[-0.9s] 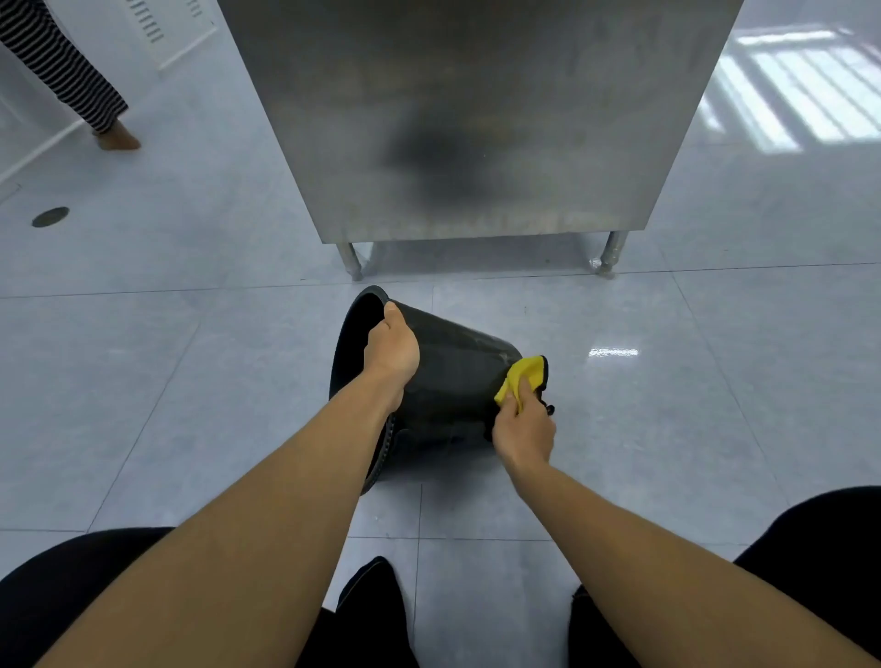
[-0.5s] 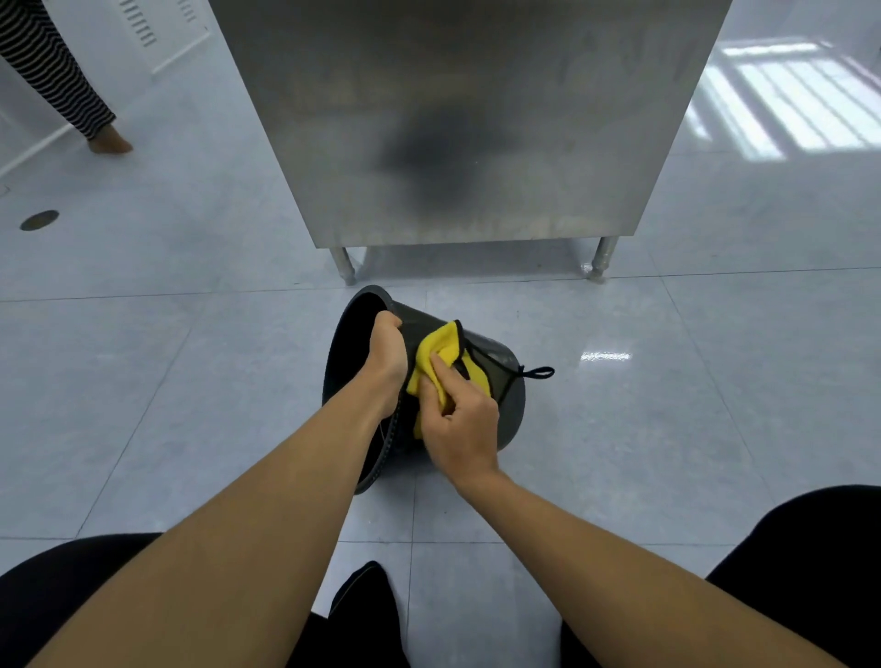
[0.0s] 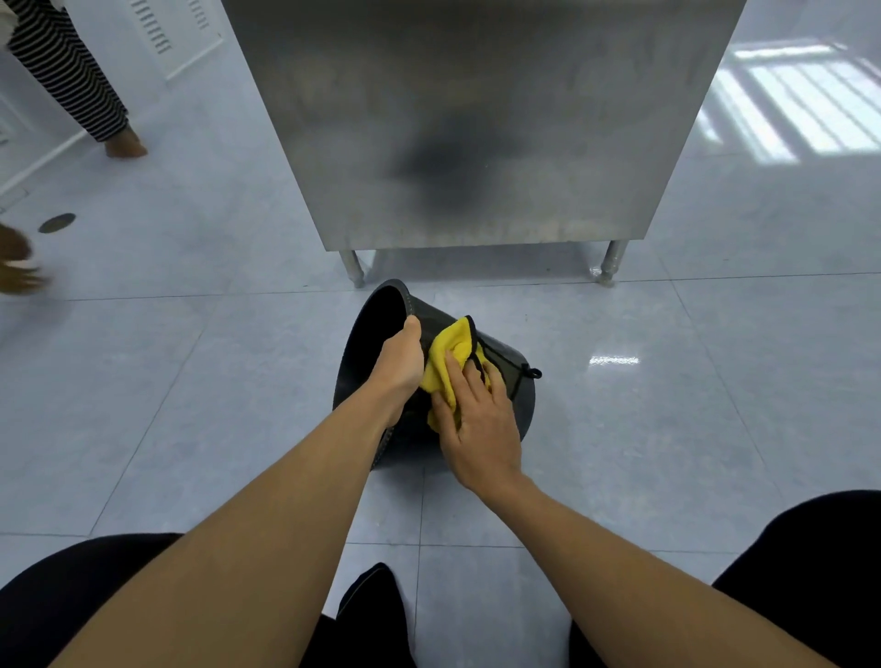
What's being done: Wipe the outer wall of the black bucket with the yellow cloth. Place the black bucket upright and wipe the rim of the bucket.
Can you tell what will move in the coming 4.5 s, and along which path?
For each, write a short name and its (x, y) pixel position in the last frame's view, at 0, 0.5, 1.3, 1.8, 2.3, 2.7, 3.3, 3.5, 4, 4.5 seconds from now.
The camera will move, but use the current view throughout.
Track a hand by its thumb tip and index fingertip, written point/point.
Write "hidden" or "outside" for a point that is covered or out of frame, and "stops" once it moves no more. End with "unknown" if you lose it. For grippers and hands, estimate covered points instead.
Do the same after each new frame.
yellow cloth: (453, 358) (448, 358) (487, 374) (457, 380) (494, 417) (548, 331) (536, 325) (525, 310) (476, 311) (488, 348)
left hand: (410, 315)/(423, 339) (407, 311)/(420, 339) (399, 308)/(398, 334) (409, 314)/(412, 339) (452, 351)/(444, 360) (480, 398)/(476, 398) (470, 428)/(471, 427) (471, 443)/(466, 433) (453, 310)/(488, 321) (473, 351)/(446, 338)
right hand: (439, 392)/(450, 349) (426, 394)/(429, 347) (472, 393)/(482, 357) (451, 415)/(454, 366) (526, 388)/(512, 377) (536, 328)/(541, 313) (518, 324)/(523, 303) (512, 311)/(511, 290) (504, 252)/(502, 247) (543, 318)/(566, 295)

